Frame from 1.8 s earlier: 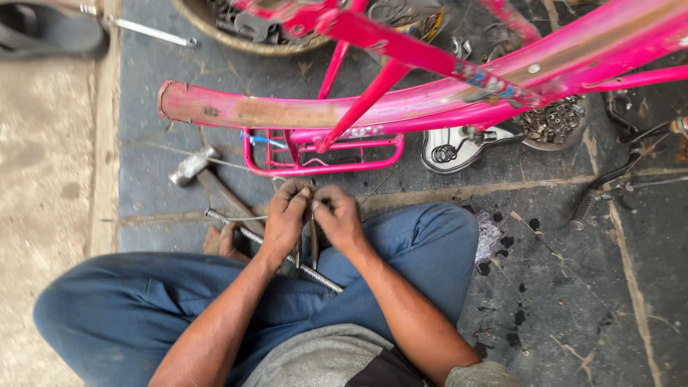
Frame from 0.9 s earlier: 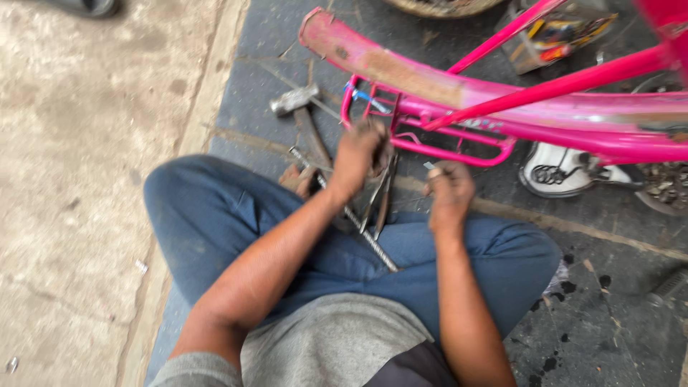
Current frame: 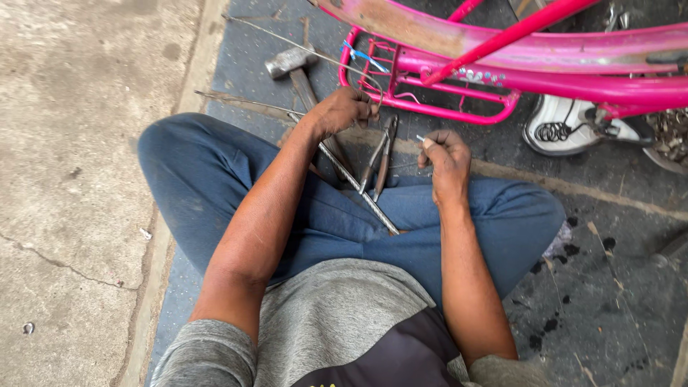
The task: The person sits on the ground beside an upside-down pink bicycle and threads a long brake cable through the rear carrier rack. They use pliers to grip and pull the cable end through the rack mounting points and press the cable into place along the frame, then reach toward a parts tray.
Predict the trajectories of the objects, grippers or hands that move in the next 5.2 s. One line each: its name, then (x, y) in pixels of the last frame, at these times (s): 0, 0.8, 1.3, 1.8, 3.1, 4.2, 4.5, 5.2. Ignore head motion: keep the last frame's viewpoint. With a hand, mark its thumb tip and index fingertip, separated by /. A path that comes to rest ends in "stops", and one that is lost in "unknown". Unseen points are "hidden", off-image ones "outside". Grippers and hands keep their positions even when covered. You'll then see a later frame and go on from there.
long bent metal wire stay: (374, 84) (307, 8) (317, 16) (320, 18) (329, 28) (330, 31) (330, 36) (331, 38)
small silver bolt: (420, 138) (338, 47) (339, 37) (346, 43) (354, 59) (355, 61) (355, 65) (355, 66)
left hand: (379, 107)/(380, 114) (331, 9)/(336, 26) (332, 29)/(338, 34) (337, 34)/(339, 42) (347, 46)/(346, 51) (349, 51)/(348, 56) (355, 56)/(351, 60) (354, 59)/(352, 64)
right hand: (427, 143)/(427, 142) (341, 41)/(335, 42) (342, 39)/(338, 34) (355, 47)/(352, 42) (361, 55)/(350, 55) (364, 62)/(356, 62) (363, 63)/(352, 64) (367, 57)/(356, 64)

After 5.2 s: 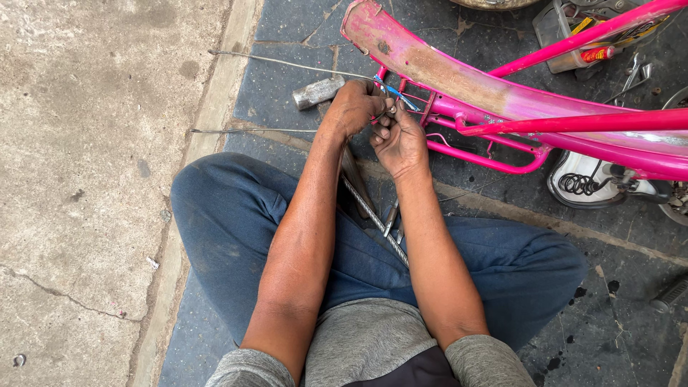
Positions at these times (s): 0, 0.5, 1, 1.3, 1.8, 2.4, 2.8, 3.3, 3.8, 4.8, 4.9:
long bent metal wire stay: (368, 77) (368, 78) (367, 85) (367, 86) (369, 85) (352, 87) (357, 96) (358, 101) (322, 96) (327, 100) (329, 100)
steel pliers: (391, 218) (391, 218) (391, 218) (391, 218) (391, 218) (391, 218) (391, 218) (391, 218) (391, 218) (419, 211) (415, 192)
small silver bolt: (391, 110) (389, 111) (388, 117) (391, 118) (396, 118) (379, 138) (369, 150) stops
left hand: (391, 101)/(386, 105) (390, 99)/(384, 104) (390, 109)/(383, 109) (389, 109)/(380, 112) (393, 110)/(387, 111) (377, 109)/(377, 111) (374, 114)/(384, 113) (377, 114)/(376, 122) (339, 79)/(354, 95) (344, 109)/(351, 100) (343, 107)/(350, 102)
right hand: (403, 100)/(391, 105) (396, 106)/(387, 107) (398, 107)/(389, 112) (399, 107)/(390, 116) (406, 106)/(392, 114) (366, 149)/(377, 147) (418, 186)/(432, 185) (393, 233)/(408, 229) (399, 201)/(426, 194) (393, 216)/(391, 182) (396, 204)/(397, 161)

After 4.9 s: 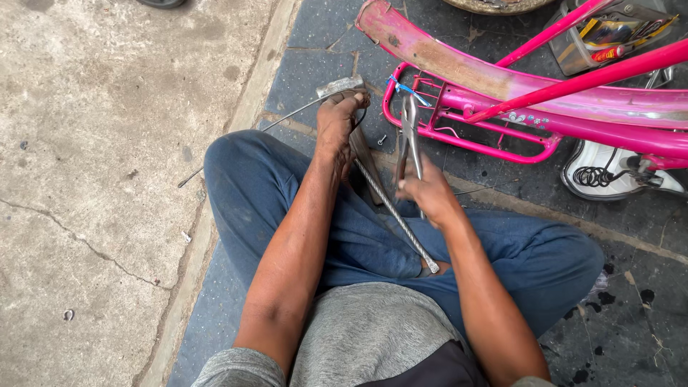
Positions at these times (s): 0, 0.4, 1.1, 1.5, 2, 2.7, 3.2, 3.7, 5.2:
long bent metal wire stay: (346, 90) (346, 94) (351, 95) (354, 97) (358, 99) (358, 105) (360, 104) (370, 99) (375, 101)
steel pliers: (410, 145) (388, 133) (385, 131) (385, 134) (389, 133) (403, 137) (408, 136) (408, 146) (421, 155)
left hand: (358, 96)/(365, 93) (364, 94)/(368, 98) (366, 96)/(369, 104) (367, 97)/(370, 110) (368, 105)/(372, 108) (374, 108)/(379, 115) (377, 106)/(378, 113) (382, 106)/(386, 113) (387, 113)/(393, 116)
right hand: (404, 185)/(407, 147) (398, 166)/(414, 123) (390, 158)/(408, 117) (387, 156)/(410, 120) (387, 162)/(411, 123) (405, 162)/(423, 134) (413, 163)/(425, 133) (423, 170)/(427, 139) (415, 189)/(414, 158)

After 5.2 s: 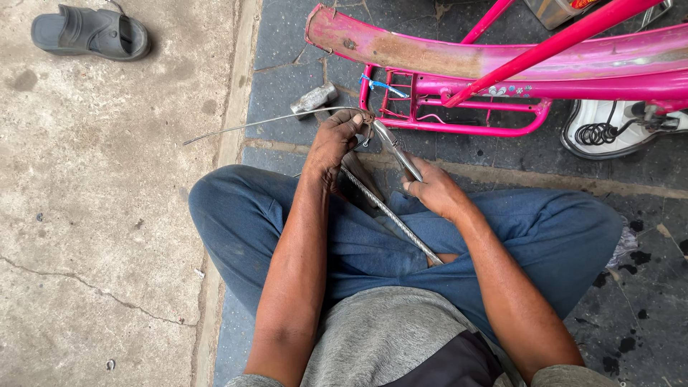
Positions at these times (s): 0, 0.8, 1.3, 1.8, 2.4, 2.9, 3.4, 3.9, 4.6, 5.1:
long bent metal wire stay: (346, 108) (355, 108) (354, 108) (361, 112) (358, 108) (357, 109) (357, 110) (349, 109) (346, 110) (352, 105)
steel pliers: (400, 154) (413, 151) (409, 151) (424, 147) (418, 154) (417, 151) (425, 139) (432, 133) (409, 145) (404, 152)
left hand: (361, 116)/(369, 117) (370, 118)/(377, 113) (372, 118)/(378, 116) (376, 122)/(381, 121) (374, 117)/(382, 118) (371, 115)/(382, 121) (375, 117)/(383, 124) (380, 113)/(386, 119) (379, 110)/(384, 115) (371, 112)/(378, 114)
right hand: (407, 186)/(401, 154) (421, 184)/(415, 158) (419, 184)/(414, 159) (436, 171)/(441, 166) (421, 178)/(410, 165) (425, 175)/(413, 159) (441, 165)/(428, 138) (446, 164)/(441, 137) (418, 169)/(419, 135) (412, 178)/(424, 146)

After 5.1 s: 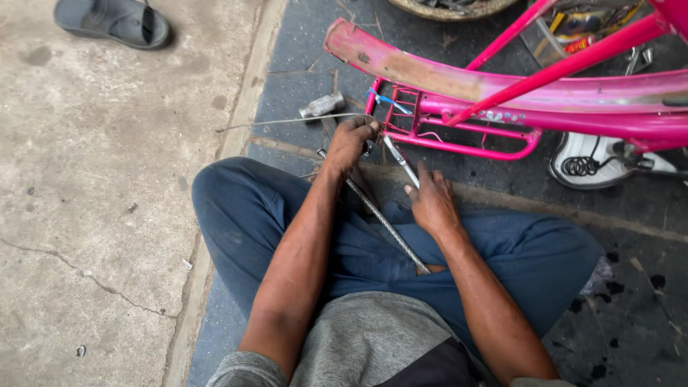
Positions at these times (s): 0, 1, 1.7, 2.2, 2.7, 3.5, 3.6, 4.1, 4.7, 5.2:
steel pliers: (403, 164) (415, 159) (437, 160) (412, 175) (414, 171) (417, 175) (416, 175) (394, 151) (398, 154) (404, 158)
left hand: (376, 122)/(382, 126) (382, 120)/(386, 136) (382, 125)/(385, 141) (380, 121)/(388, 134) (381, 122)/(388, 136) (391, 127)/(391, 147) (391, 128)/(392, 144) (368, 113)/(379, 126) (369, 113)/(381, 112) (376, 116)/(379, 120)
right hand: (408, 189)/(423, 161) (418, 176)/(435, 165) (435, 188)/(437, 173) (413, 208)/(407, 167) (421, 204)/(416, 167) (410, 196)/(408, 182) (405, 195)/(407, 193) (395, 167)/(407, 161) (394, 180)/(404, 154) (394, 182)/(396, 176)

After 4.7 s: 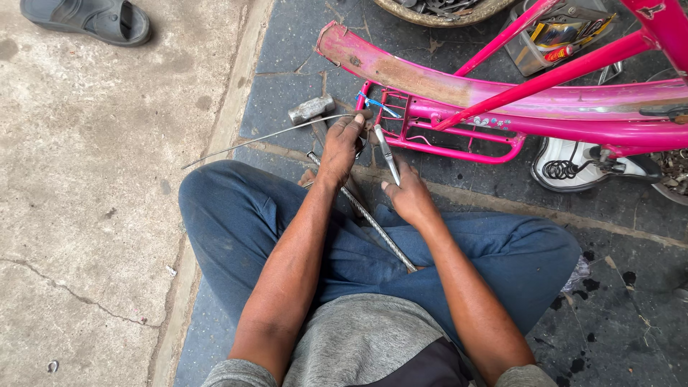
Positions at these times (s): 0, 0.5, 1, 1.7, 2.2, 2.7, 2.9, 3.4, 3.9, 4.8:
long bent metal wire stay: (344, 115) (349, 115) (358, 116) (356, 117) (355, 111) (357, 108) (356, 110) (359, 111) (360, 112) (354, 112)
steel pliers: (388, 157) (395, 162) (402, 158) (399, 159) (400, 162) (405, 165) (401, 165) (396, 160) stops
left hand: (360, 117)/(372, 116) (367, 119)/(370, 124) (375, 128)/(374, 124) (379, 128)/(379, 124) (378, 124)/(378, 123) stops
right hand: (385, 184)/(394, 157) (385, 186)/(386, 179) (395, 185)/(395, 175) (382, 175)/(389, 171) (392, 184)/(391, 171) (396, 188)/(397, 179) (392, 192)/(392, 176) (391, 189)/(397, 151) (392, 184)/(398, 153) (382, 177)/(390, 156)

